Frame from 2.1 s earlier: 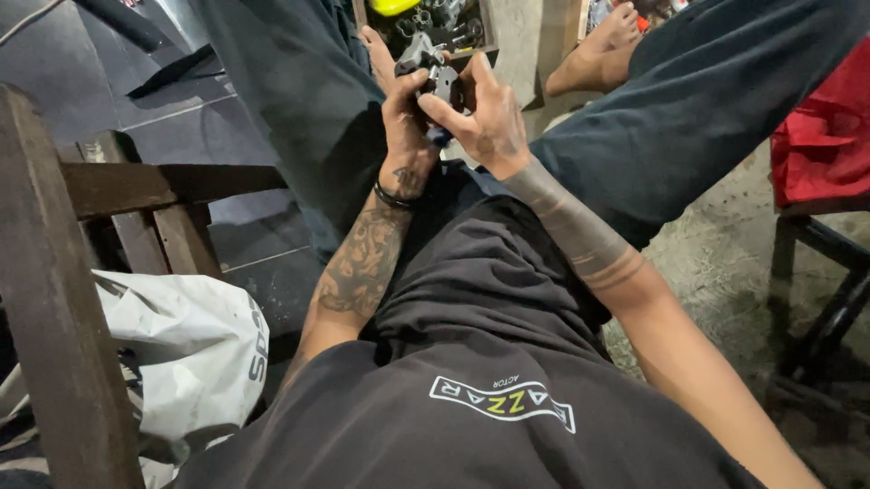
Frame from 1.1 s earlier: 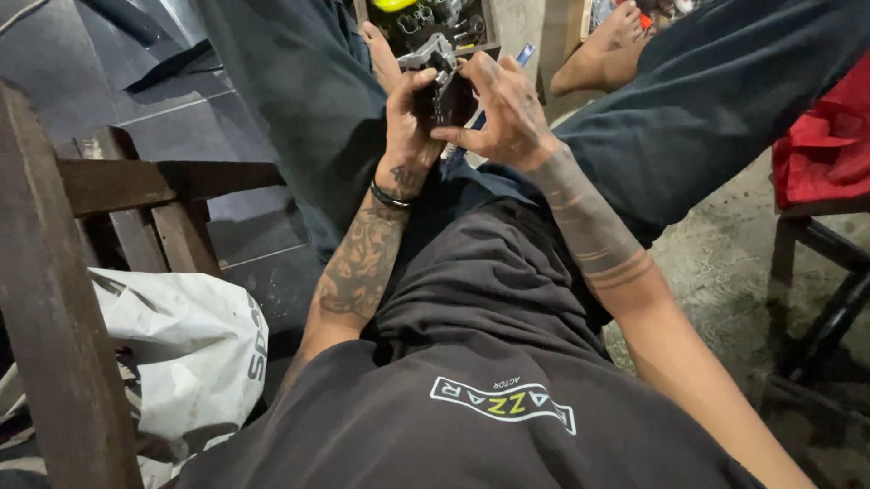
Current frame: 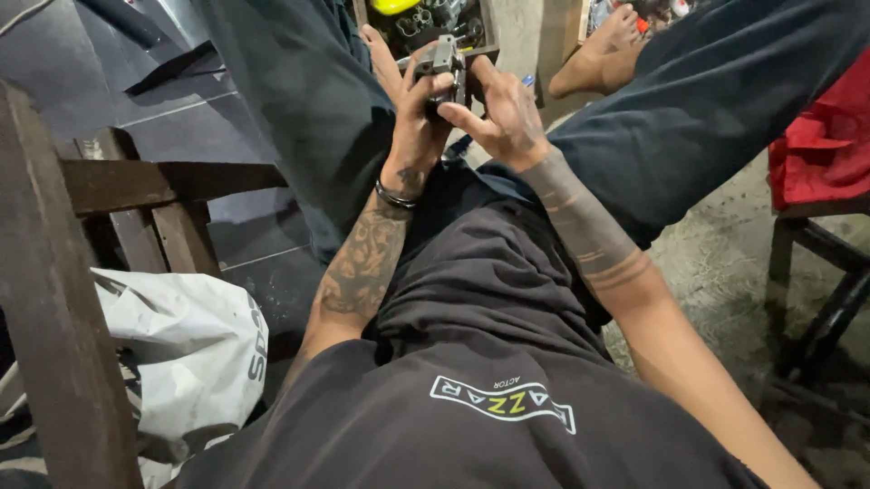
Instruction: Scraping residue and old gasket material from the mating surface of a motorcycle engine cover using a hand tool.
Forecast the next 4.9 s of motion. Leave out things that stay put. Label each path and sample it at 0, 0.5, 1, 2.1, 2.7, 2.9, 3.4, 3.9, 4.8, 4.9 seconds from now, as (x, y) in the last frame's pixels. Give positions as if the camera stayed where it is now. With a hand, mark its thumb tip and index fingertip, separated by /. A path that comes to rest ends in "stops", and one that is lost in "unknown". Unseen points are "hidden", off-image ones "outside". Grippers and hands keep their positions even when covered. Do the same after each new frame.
black and silver metal engine cover: (443, 76) (444, 78) (446, 81) (449, 92) (443, 91) (440, 89) (443, 89) (445, 84) (444, 97) (445, 98)
blue-handled scraper tool: (495, 111) (494, 103) (493, 102) (512, 81) (517, 80) (508, 78) (518, 74) (496, 64) (510, 81) (518, 78)
left hand: (440, 81)/(443, 43) (430, 71)/(440, 60) (434, 74)/(370, 24) (435, 68)/(372, 33) (435, 72)/(366, 32) (435, 74)/(367, 30) (435, 71)/(364, 32) (426, 66)/(444, 58) (430, 77)/(363, 34) (431, 82)/(363, 34)
right hand: (441, 107)/(469, 83) (434, 127)/(466, 64) (436, 133)/(466, 77) (464, 82)/(475, 78) (465, 82)/(476, 72) (449, 95)/(457, 82) (467, 82)/(475, 70) (474, 75)/(474, 62) (468, 86)/(472, 78) (471, 88)/(479, 82)

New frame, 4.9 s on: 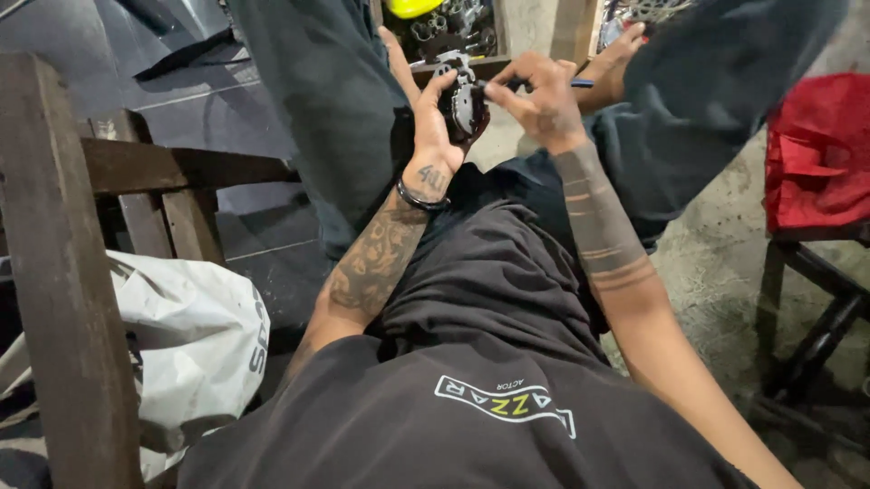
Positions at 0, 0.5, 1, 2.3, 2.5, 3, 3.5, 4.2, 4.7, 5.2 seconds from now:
blue-handled scraper tool: (536, 84) (518, 93) (515, 91) (512, 94) (519, 93) (500, 100) (512, 96) (507, 97) (539, 82) (512, 95)
left hand: (450, 82)/(385, 30) (447, 83)/(388, 32) (449, 77)/(468, 81) stops
right hand: (488, 92)/(497, 86) (473, 116)/(473, 104) (476, 108)/(477, 97) (475, 103)/(475, 92) (479, 106)/(480, 96) (460, 114)/(460, 105) (476, 102)/(475, 91) (466, 109)/(472, 97) (502, 83)/(509, 70) (479, 105)/(482, 95)

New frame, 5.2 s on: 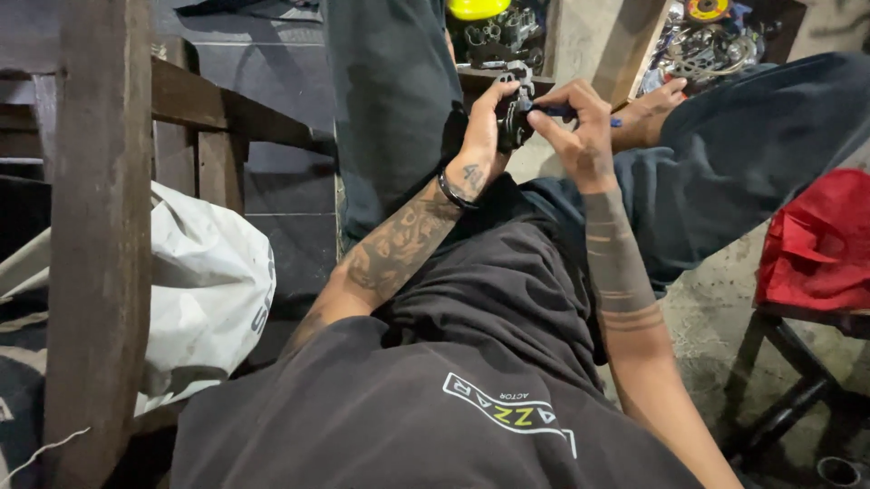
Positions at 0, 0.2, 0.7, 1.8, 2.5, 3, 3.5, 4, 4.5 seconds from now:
black and silver metal engine cover: (514, 109) (517, 111) (509, 107) (520, 122) (518, 119) (521, 130) (520, 121) (493, 114) (493, 115)
blue-handled scraper tool: (571, 114) (579, 115) (557, 113) (564, 108) (573, 112) (568, 121) (571, 124) (563, 127) (552, 126)
left hand: (508, 85)/(520, 91) (508, 87)/(520, 96) (503, 85)/(456, 23) (508, 99)/(524, 102) (506, 99)/(517, 101) (512, 108)/(522, 113) (509, 100)/(522, 108) (480, 90)/(495, 94) (483, 92)/(498, 99)
right hand: (536, 117)/(541, 108) (544, 115)/(551, 104) (533, 111)/(536, 107) (539, 106)/(540, 108) (548, 108)/(553, 109) (541, 125)/(546, 121) (544, 125)/(544, 120) (529, 122)/(537, 116) (518, 131)/(525, 124)

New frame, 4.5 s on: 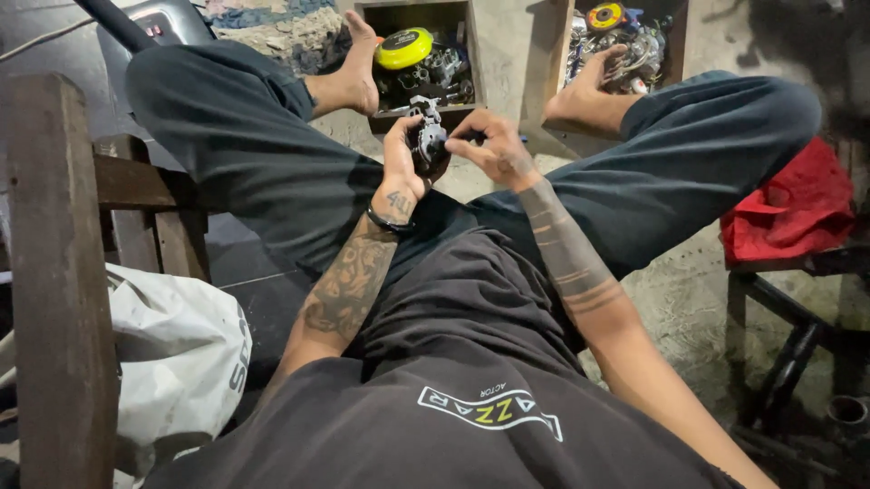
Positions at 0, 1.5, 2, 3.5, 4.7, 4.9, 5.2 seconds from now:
blue-handled scraper tool: (478, 137) (469, 138) (488, 134) (503, 119) stops
right hand: (449, 147)/(455, 140) (437, 148)/(441, 141) (451, 135)/(459, 130) (464, 117)/(475, 115) stops

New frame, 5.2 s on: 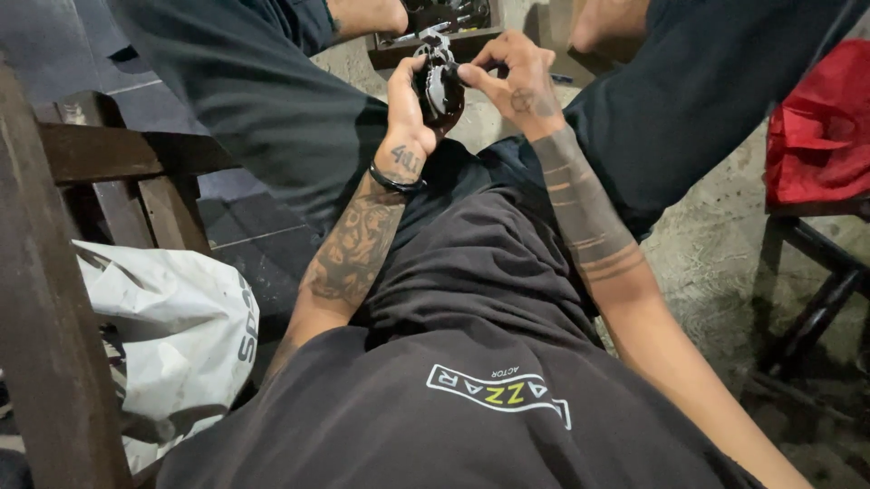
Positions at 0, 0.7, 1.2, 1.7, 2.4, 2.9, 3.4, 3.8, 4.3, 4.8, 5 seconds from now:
blue-handled scraper tool: (506, 72) (487, 79) (493, 76) (502, 75) (488, 81) (494, 75) (494, 74) (486, 78) (492, 75) (492, 73) (485, 81)
right hand: (464, 72)/(476, 67) (453, 87)/(461, 77) (457, 82)/(467, 73) (463, 76)/(474, 69) (456, 92)/(462, 86) (459, 81)/(470, 74) (460, 75)/(471, 71) (456, 88)/(462, 80) (458, 80)/(468, 76) (456, 77)/(469, 72) (453, 89)/(459, 86)

